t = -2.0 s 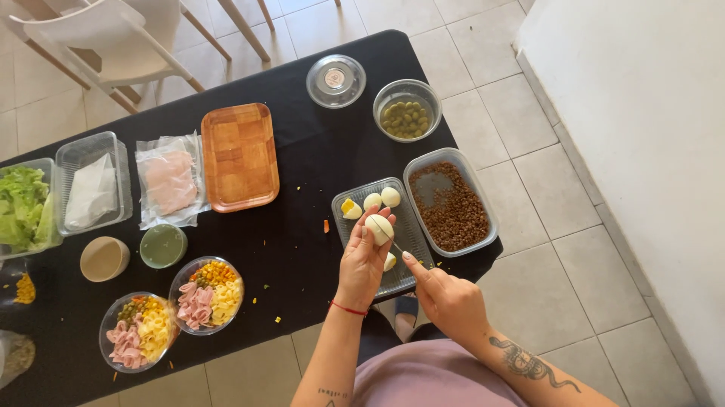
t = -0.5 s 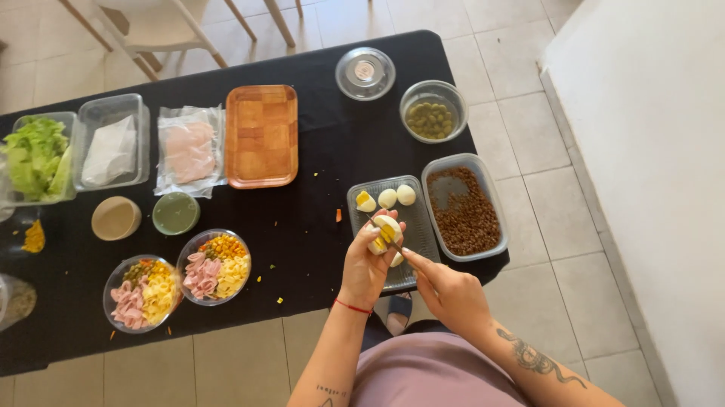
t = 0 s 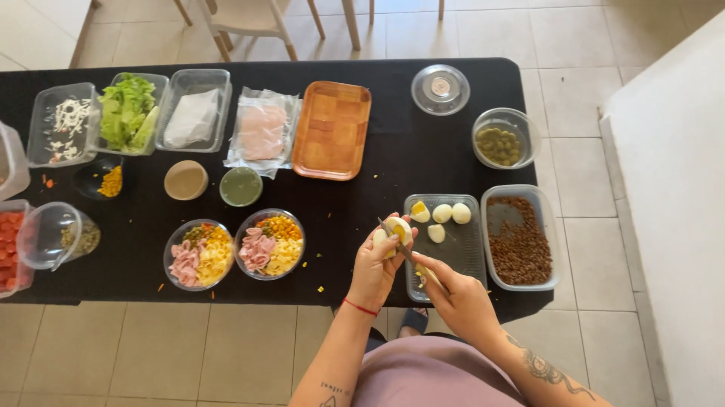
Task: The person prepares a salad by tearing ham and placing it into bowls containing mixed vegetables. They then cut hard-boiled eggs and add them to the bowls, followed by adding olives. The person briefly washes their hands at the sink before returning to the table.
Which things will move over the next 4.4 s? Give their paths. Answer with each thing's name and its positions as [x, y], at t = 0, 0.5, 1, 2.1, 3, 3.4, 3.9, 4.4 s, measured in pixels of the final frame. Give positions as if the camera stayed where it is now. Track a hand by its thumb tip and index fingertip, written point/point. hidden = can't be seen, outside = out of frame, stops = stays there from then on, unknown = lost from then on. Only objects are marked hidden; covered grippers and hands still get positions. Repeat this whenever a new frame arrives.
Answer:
knife with pale yellow handle: [408, 254] [388, 242] [416, 247] [336, 209] [258, 209] [259, 202] [255, 211] [357, 220]
peeled hard-boiled egg: [392, 234] [373, 222] [398, 224] [333, 257] [268, 229] [266, 225] [268, 225] [276, 225]
left hand: [397, 235]/[398, 215] [376, 221]/[380, 201] [403, 226]/[405, 205] [325, 263]/[327, 236] [253, 226]/[252, 228] [252, 222]/[253, 223] [260, 222]/[258, 214] [294, 207]/[286, 210]
right hand: [428, 281]/[415, 257] [410, 272]/[395, 246] [435, 273]/[425, 252] [336, 249]/[346, 238] [282, 224]/[274, 214] [278, 214]/[276, 210] [278, 223]/[275, 220] [351, 241]/[363, 241]

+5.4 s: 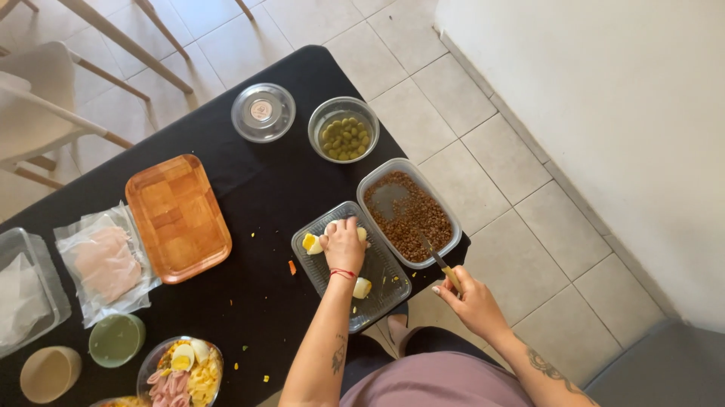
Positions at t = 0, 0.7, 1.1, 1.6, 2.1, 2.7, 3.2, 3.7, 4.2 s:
knife with pale yellow handle: [441, 262] [367, 282] [350, 295] [349, 296] [356, 295] [368, 293] [262, 274] [114, 375] outside
peeled hard-boiled egg: [359, 234] [332, 264] [323, 269] [327, 269] [332, 274] [336, 272] [297, 312] outside outside
left hand: [366, 244]/[356, 222] [309, 266]/[328, 250] [300, 280]/[309, 258] [302, 283]/[319, 253] [304, 281]/[324, 256] [318, 288]/[328, 257] [264, 348]/[267, 310] outside outside
right hand: [437, 288]/[450, 292] [396, 306]/[378, 288] [381, 317]/[360, 304] [377, 315]/[357, 304] [378, 309]/[353, 298] [384, 311]/[373, 285] [285, 319]/[291, 296] outside/[138, 392] outside

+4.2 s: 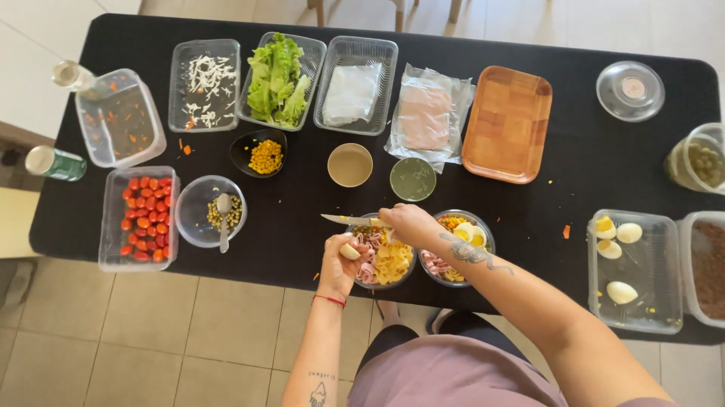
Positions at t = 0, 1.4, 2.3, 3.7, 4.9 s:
knife with pale yellow handle: [362, 220] [418, 202] [388, 219] [395, 221] [685, 305]
peeled hard-boiled egg: [351, 251] [389, 231] [389, 236] stops
left hand: [349, 238]/[340, 239] [378, 231]/[376, 218] [378, 234]/[381, 223] [385, 240]/[383, 221] [700, 369]/[693, 361]
right hand: [395, 241]/[387, 222] [418, 235]/[419, 231] [402, 242]/[408, 231] [407, 249]/[411, 230] [722, 341]/outside

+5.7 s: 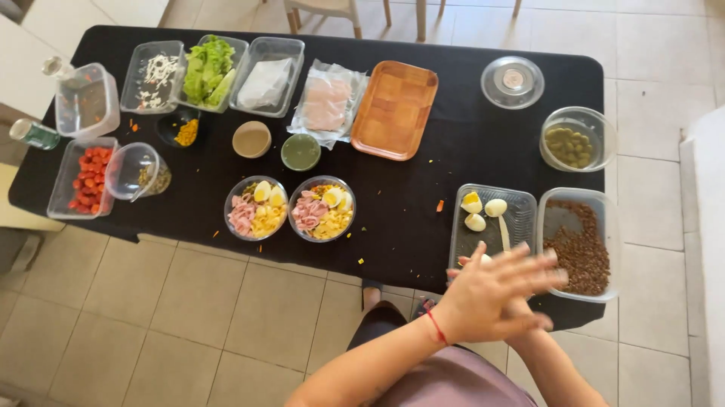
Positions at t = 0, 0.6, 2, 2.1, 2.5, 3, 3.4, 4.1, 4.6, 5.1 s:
round clear tub of green olives: [575, 140] [575, 140] [575, 140] [575, 140] [575, 140] [575, 140] [572, 139] [494, 129] [386, 212] [383, 212]
left hand: [546, 326]/[563, 278] [313, 232]/[319, 229] [298, 200]/[301, 194] [293, 202]/[299, 196] [304, 180]/[306, 160] [422, 204]/[431, 181] [474, 220]/[479, 206] [405, 227]/[408, 214] [344, 225]/[348, 216] [379, 217]/[380, 212]
right hand: [490, 268]/[492, 241] [433, 255]/[432, 243] [335, 206]/[332, 201] [336, 206]/[333, 200] [341, 201]/[341, 195] [535, 213]/[530, 213] [617, 136]/[634, 138] [530, 134]/[525, 114] [415, 218]/[412, 197] [399, 218]/[400, 214]

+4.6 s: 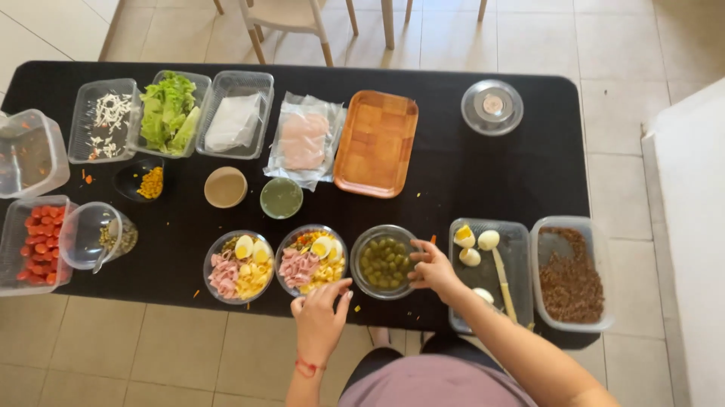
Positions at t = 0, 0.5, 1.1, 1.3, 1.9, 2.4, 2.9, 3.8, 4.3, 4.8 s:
few green olives: hidden hidden hidden hidden hidden [368, 271] [345, 267] [309, 264] stops
left hand: [348, 295]/[351, 283] [379, 266]/[379, 261] [376, 275]/[376, 267] [375, 271]/[374, 268] [375, 275]/[370, 269] [377, 274]/[373, 266] [337, 276]/[336, 271] [290, 272]/[292, 259] [372, 271]/[373, 276] [371, 274]/[374, 275]
right hand: [419, 269]/[411, 244] [399, 265]/[400, 262] [392, 275]/[392, 263] [391, 268]/[392, 265] [392, 269]/[394, 262] [404, 258]/[406, 259] [386, 271]/[392, 262] [327, 269]/[326, 259] [387, 260]/[388, 261] [386, 282]/[390, 273]

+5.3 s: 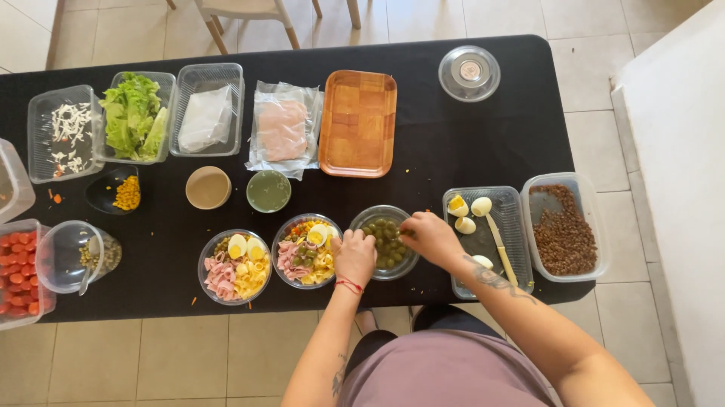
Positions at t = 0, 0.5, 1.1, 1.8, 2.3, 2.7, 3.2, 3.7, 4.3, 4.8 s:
round clear tub of green olives: [383, 241] [383, 241] [383, 241] [383, 241] [383, 241] [383, 241] [383, 241] [383, 241] [419, 185] [501, 119]
few green olives: [402, 234] [405, 229] [409, 236] [402, 243] [239, 263] [237, 267] [230, 269] stops
left hand: [373, 248]/[370, 247] [388, 248]/[388, 250] [389, 252]/[383, 246] [379, 264]/[373, 256] [202, 284]/[196, 279] [207, 285]/[206, 269] [195, 277]/[191, 268] [311, 246]/[318, 240] [380, 161]/[381, 148] [379, 198]/[378, 182]
right hand: [402, 240]/[404, 233] [408, 229]/[406, 226] [411, 242]/[406, 233] [402, 247]/[401, 243] [220, 271]/[219, 268] [235, 274]/[224, 263] [214, 274]/[205, 267] [393, 273]/[417, 261] [448, 208]/[458, 174] [511, 143]/[533, 125]

